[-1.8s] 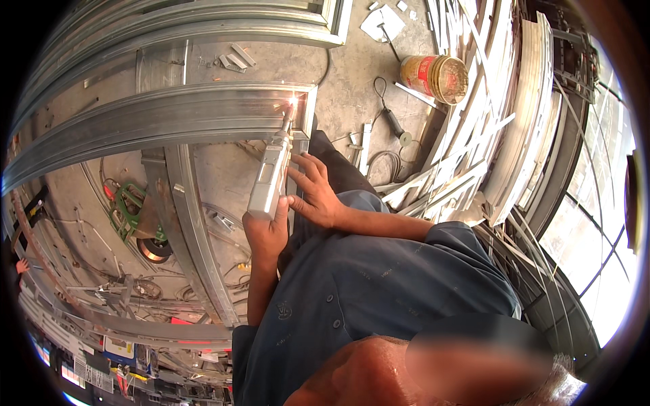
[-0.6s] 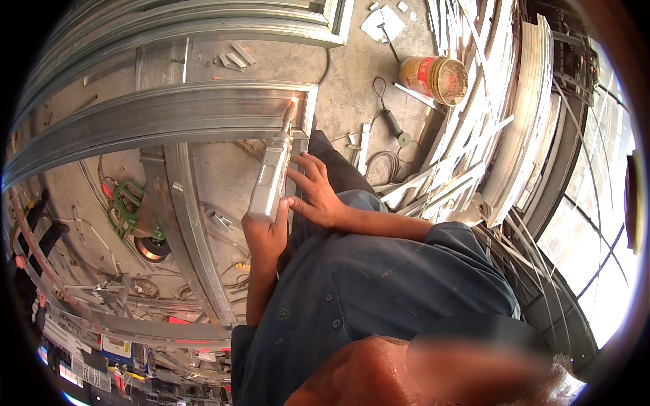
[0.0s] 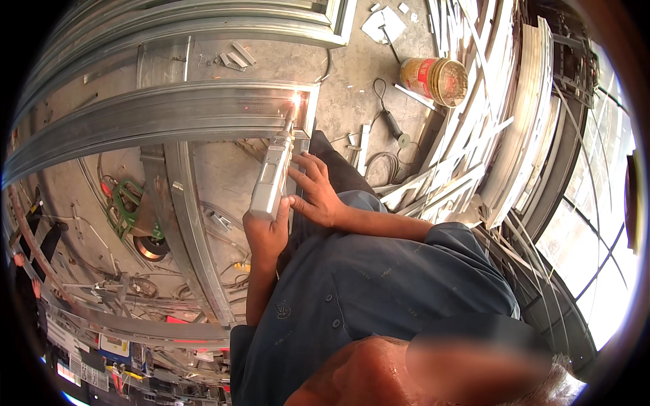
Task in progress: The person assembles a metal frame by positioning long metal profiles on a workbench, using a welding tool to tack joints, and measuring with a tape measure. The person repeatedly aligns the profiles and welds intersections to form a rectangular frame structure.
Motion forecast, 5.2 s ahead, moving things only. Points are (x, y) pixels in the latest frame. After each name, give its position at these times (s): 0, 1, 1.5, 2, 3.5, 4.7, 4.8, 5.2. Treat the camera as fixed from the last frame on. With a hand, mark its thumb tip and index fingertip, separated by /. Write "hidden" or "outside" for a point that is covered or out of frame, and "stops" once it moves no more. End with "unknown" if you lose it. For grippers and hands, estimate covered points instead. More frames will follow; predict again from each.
silver handheld laser welding gun: (271, 178) (227, 209) (227, 215) (225, 221) (188, 229) (223, 251) (228, 247) (243, 233)
left hand: (284, 199)/(278, 185) (244, 233)/(235, 218) (246, 238)/(238, 226) (244, 241)/(235, 229) (209, 248)/(198, 230) (247, 257)/(241, 252) (252, 249)/(248, 245) (263, 228)/(254, 226)

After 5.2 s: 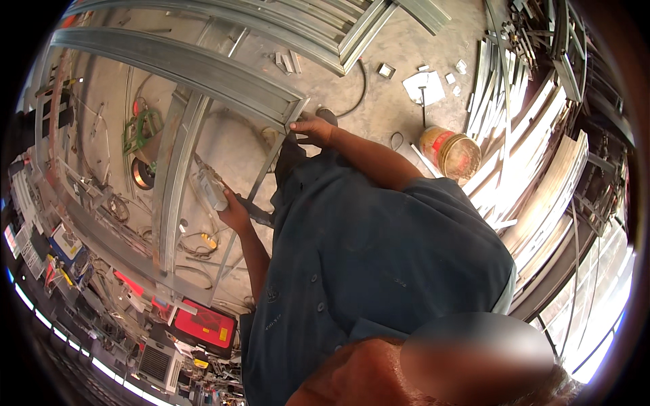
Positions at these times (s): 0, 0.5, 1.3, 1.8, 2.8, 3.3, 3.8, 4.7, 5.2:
silver handheld laser welding gun: (210, 187) (212, 184) (221, 183) (223, 181) (225, 181) (231, 181) (235, 175) (217, 183) (204, 185)
left hand: (226, 190)/(222, 188) (227, 184)/(222, 188) (236, 184)/(222, 190) (237, 184)/(221, 190) (240, 184)/(223, 189) (246, 185)/(227, 190) (251, 183)/(230, 186) (237, 187)/(230, 194) (221, 191)/(215, 198)
right hand: (290, 125)/(290, 117) (287, 126)/(282, 122) (296, 128)/(293, 123) (303, 129)/(297, 128) (212, 99)/(210, 51) (212, 99)/(209, 52) (178, 85)/(177, 41) (246, 119)/(244, 106) (386, 134)/(387, 135)

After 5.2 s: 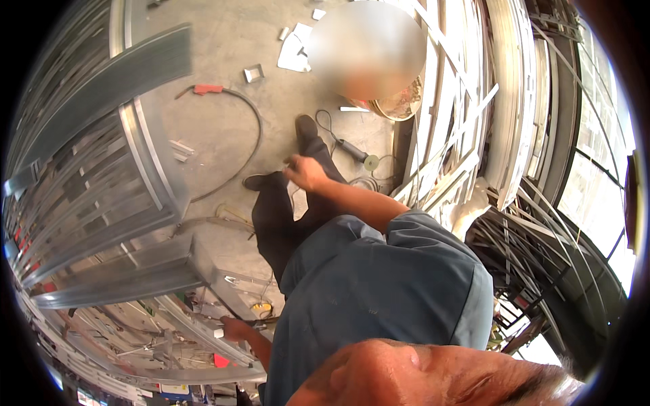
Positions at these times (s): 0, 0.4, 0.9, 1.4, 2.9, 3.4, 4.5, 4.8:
silver handheld laser welding gun: (211, 325) (211, 341) (219, 335) (211, 315) hidden hidden hidden outside
large brass-colored C-clamp: (234, 215) (234, 215) (234, 215) (234, 215) (236, 233) (252, 233) (293, 310) (315, 348)
left hand: (223, 319)/(226, 323) (218, 331)/(213, 345) (219, 323)/(215, 338) (227, 314)/(212, 326) unknown
right hand: (286, 171)/(290, 164) (348, 169)/(351, 167) (354, 160)/(356, 158) (320, 172)/(315, 161) (244, 219)/(245, 219) (262, 216)/(265, 216) (285, 290)/(288, 297) (312, 326)/(314, 329)

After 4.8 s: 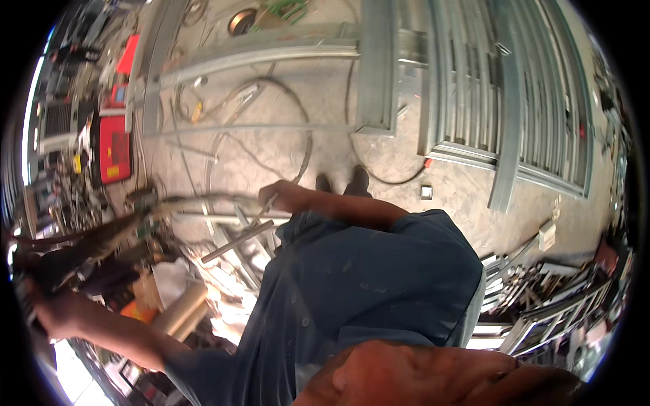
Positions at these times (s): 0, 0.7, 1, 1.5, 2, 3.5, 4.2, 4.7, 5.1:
silver handheld laser welding gun: hidden (235, 40) (259, 40) (260, 41) (262, 34) stops
large brass-colored C-clamp: (259, 211) (357, 69) (354, 19) outside outside outside (295, 13) (299, 24) (302, 18)
right hand: (271, 207)/(265, 208) (383, 94)/(375, 87) (387, 32)/(382, 24) outside outside outside outside outside outside

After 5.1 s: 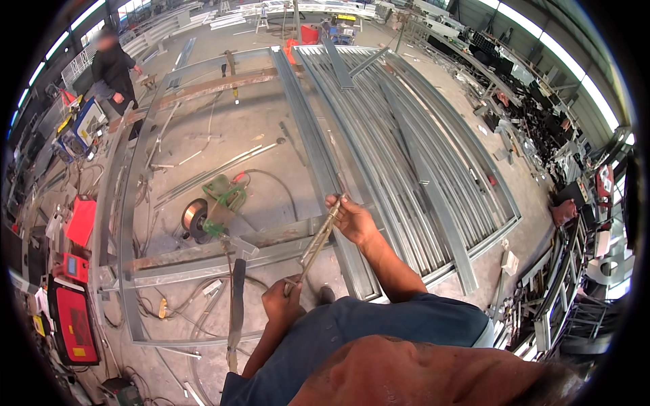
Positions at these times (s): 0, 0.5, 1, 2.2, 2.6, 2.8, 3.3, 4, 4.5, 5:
right hand: (345, 195)/(335, 195) (349, 199)/(342, 201) (346, 201)/(340, 201) (345, 197)/(336, 197) (337, 202)/(333, 208) (343, 199)/(333, 201) (336, 205)/(329, 208) (340, 203)/(333, 208) (339, 208)/(332, 210) (338, 212)/(335, 214)

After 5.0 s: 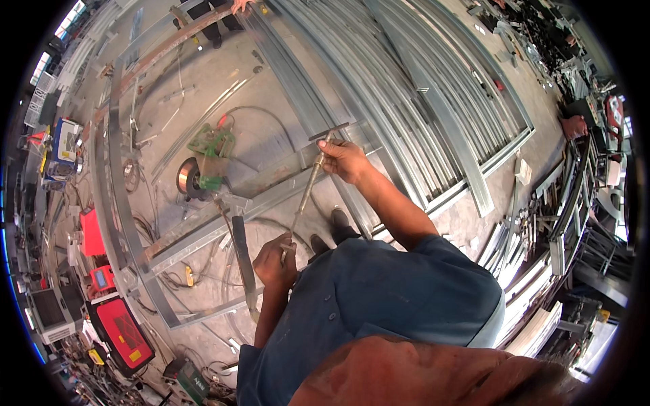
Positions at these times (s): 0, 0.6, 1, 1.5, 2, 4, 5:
large brass-colored C-clamp: (306, 196) (304, 197) (306, 197) (305, 194) (300, 192) (367, 178) (319, 181)
left hand: (292, 245)/(287, 241) (291, 244)/(286, 240) (292, 244)/(286, 241) (290, 241)/(286, 238) (287, 242)/(283, 239) (333, 175)/(335, 182) (272, 194)/(275, 192)
right hand: (321, 145)/(319, 147) (323, 136)/(319, 138) (324, 142)/(317, 144) (325, 139)/(319, 140) (323, 134)/(314, 133) (393, 135)/(389, 142) (357, 117)/(346, 106)

